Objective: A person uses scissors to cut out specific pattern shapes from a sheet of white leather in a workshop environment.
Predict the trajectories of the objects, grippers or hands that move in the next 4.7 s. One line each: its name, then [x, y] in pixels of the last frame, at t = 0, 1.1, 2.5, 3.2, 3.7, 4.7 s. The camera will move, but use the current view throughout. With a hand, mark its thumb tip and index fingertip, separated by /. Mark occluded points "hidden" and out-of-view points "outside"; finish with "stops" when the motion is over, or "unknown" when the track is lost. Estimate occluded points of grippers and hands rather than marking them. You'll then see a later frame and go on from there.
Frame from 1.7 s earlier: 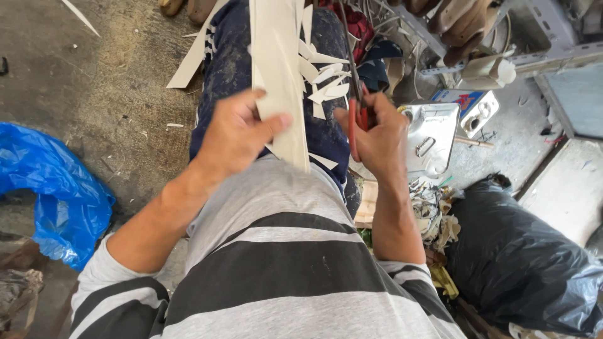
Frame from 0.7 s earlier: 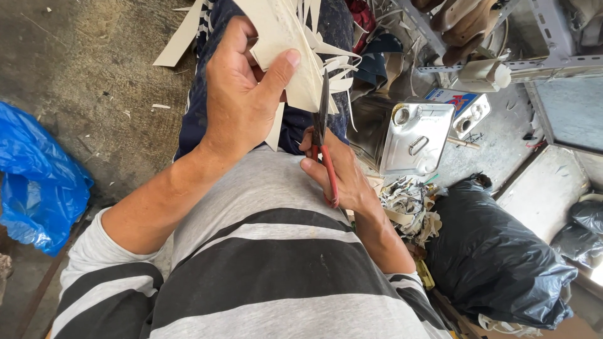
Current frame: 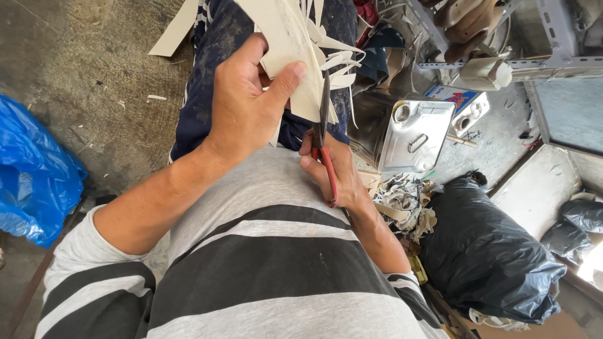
cream pattern template: [290, 58] [293, 73] [297, 93] [298, 110] [301, 118] [303, 137]
curved white leather piece: [296, 62] [299, 77] [302, 93] [304, 107] [307, 114] [309, 133]
left hand: [304, 64]/[282, 74] [302, 78]/[297, 83] [304, 104]/[306, 107] [300, 119]/[301, 123] [301, 128]/[301, 131] [307, 145]/[308, 147]
right hand: [301, 156]/[304, 158] [301, 157]/[315, 168] [302, 152]/[318, 163] stops

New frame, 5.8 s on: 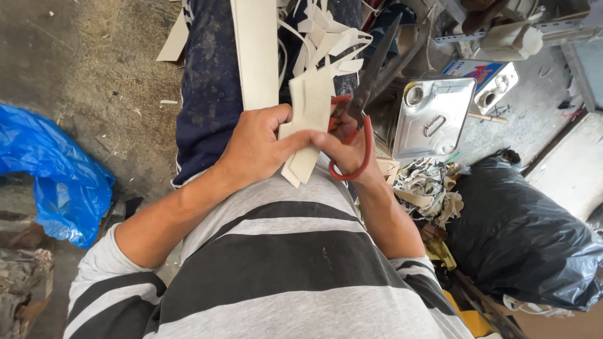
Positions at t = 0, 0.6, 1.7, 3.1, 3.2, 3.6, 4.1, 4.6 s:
red-handled scissors: [358, 105] [371, 90] outside [338, 91] [344, 103] [349, 83] [343, 100] [379, 92]
cream pattern template: [309, 127] [325, 113] stops
curved white leather piece: [301, 130] [285, 80] outside hidden hidden hidden hidden hidden
long white leather strip: [256, 55] [256, 55] [272, 6] [158, 9] [170, 21] [251, 37] [239, 38] [228, 51]
left hand: [318, 132]/[298, 136] [281, 83]/[280, 106] [263, 74]/[219, 33] [231, 28]/outside [231, 24]/outside [240, 47]/[247, 5] [241, 36]/outside [251, 94]/[247, 71]
right hand: [311, 136]/[319, 121] [344, 113]/[354, 110] outside [297, 120]/[293, 108] [300, 126]/[317, 103] [302, 114]/[307, 111] [290, 140]/[300, 123] [349, 103]/[357, 97]

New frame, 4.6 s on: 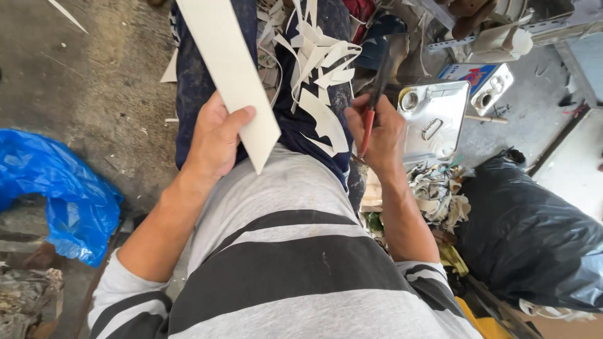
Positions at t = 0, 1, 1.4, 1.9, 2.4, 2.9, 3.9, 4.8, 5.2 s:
red-handled scissors: [374, 99] [336, 89] [258, 83] [253, 86] [248, 90] [278, 81] [263, 118] [256, 100] [255, 97]
cream pattern template: [325, 122] [284, 125] [251, 116] [247, 116] [245, 116] [248, 114] [221, 113] [211, 97] [217, 104]
long white leather strip: [229, 71] [227, 79] [219, 64] [213, 61] [215, 62] [214, 52] [209, 23] outside outside
left hand: [252, 108]/[248, 87] [251, 136]/[256, 120] [236, 138]/[252, 117] [233, 146]/[254, 116] [252, 137]/[255, 123] [251, 132]/[257, 121] [216, 92]/[213, 97] [207, 68]/[203, 78] [215, 78]/[210, 88]
right hand: [347, 111]/[354, 105] [306, 120]/[300, 115] [247, 115]/[252, 101] [246, 116]/[249, 103] [241, 114]/[247, 99] [260, 110]/[260, 99] [256, 145]/[257, 141] [251, 127]/[264, 132] [248, 120]/[263, 127]

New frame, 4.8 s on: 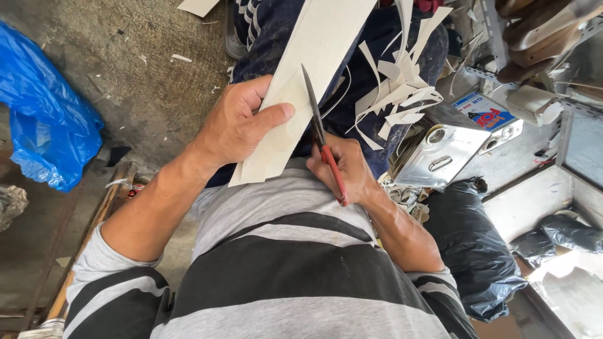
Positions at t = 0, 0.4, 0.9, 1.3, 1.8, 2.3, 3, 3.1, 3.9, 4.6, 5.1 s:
red-handled scissors: [320, 135] [320, 132] [317, 129] [320, 139] [315, 165] [385, 183] [368, 226] [368, 230] [361, 226] [361, 218] [358, 211]
cream pattern template: [281, 127] [282, 132] [278, 148] [276, 166] [272, 181] [346, 169] [381, 203] [373, 192] [361, 195] [355, 185] [349, 183]
long white leather strip: [320, 47] [319, 39] [324, 40] [337, 63] [348, 167] stops
angular white leather piece: hidden hidden hidden hidden [271, 175] [331, 162] [370, 200] [364, 190] [356, 193] [350, 182] [345, 179]
left hand: [294, 106]/[285, 114] [295, 114]/[285, 121] [296, 128]/[291, 134] [291, 148]/[287, 151] [279, 162]/[288, 146] [347, 177]/[347, 147] [380, 229]/[379, 205] [372, 227]/[375, 185] [366, 226]/[369, 173] [362, 216]/[363, 166] [354, 204]/[348, 169]
right hand: [307, 162]/[318, 170] [307, 155]/[319, 165] [300, 152]/[314, 162] [316, 168]/[338, 178] [313, 190]/[327, 197] [345, 202]/[353, 183] [351, 249]/[343, 231] [356, 257]/[348, 236] [346, 240]/[360, 246] [343, 236]/[347, 230] [340, 229]/[355, 233]

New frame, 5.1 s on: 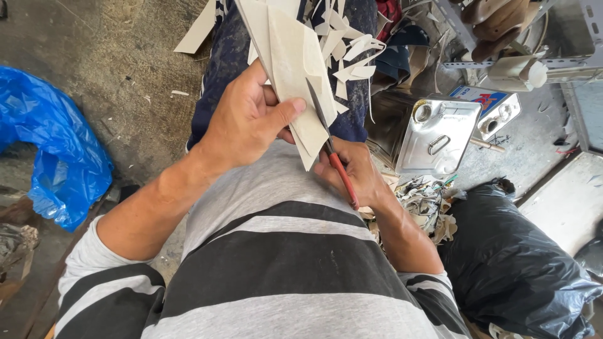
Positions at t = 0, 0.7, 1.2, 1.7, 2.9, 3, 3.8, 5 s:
red-handled scissors: [329, 143] [336, 140] [340, 137] [345, 139] [351, 117] [351, 116] [380, 105] [335, 131]
cream pattern template: [297, 85] [305, 100] [308, 102] [312, 101] [318, 98] [318, 97] [337, 103] [307, 87]
angular white leather piece: [291, 81] [298, 97] [301, 100] [306, 100] [312, 98] [313, 97] [331, 104] [300, 81]
left hand: [304, 102]/[296, 77] [313, 115]/[307, 89] [318, 109]/[311, 95] [324, 110]/[316, 98] [331, 106]/[331, 107] [333, 106]/[335, 107] [350, 113]/[353, 114] [311, 93]/[308, 93]
right hand: [314, 166]/[333, 172] [322, 166]/[340, 169] [327, 163]/[329, 163] [336, 157]/[336, 158] [355, 173]/[351, 175] [356, 173]/[351, 175] [360, 147]/[350, 152] [309, 146]/[311, 141]

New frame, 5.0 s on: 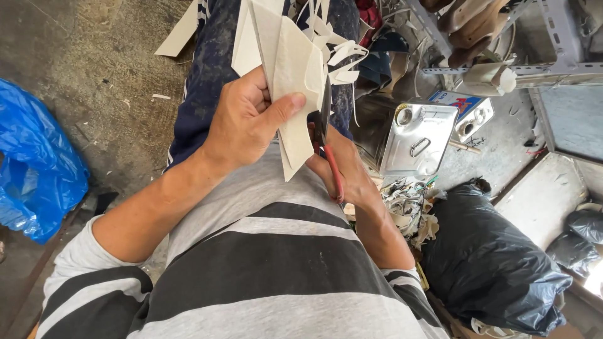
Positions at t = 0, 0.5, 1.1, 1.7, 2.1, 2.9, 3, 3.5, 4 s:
red-handled scissors: [323, 135] [323, 134] [325, 131] [321, 146] [326, 150] [324, 145] [325, 148] [327, 148] [331, 134]
cream pattern template: [295, 92] [297, 93] [298, 102] [288, 111] [289, 112] [294, 121] [294, 125] [300, 132] [308, 127]
angular white leather piece: [288, 87] [291, 89] [293, 96] [290, 105] [291, 106] [295, 115] [296, 119] [299, 123] [303, 119]
left hand: [299, 98]/[296, 98] [304, 98]/[302, 87] [312, 102]/[305, 104] [289, 125]/[281, 129] [291, 124]/[286, 128] [298, 126]/[294, 133] [300, 128]/[297, 135] [312, 128]/[313, 136] [319, 118]/[325, 126]
right hand: [298, 150]/[299, 145] [301, 144]/[314, 156] [306, 137]/[318, 160] [309, 169]/[309, 163] [316, 171]/[326, 172] [312, 173]/[318, 173] [310, 171]/[315, 167] [307, 172]/[311, 175] [303, 156]/[311, 168]

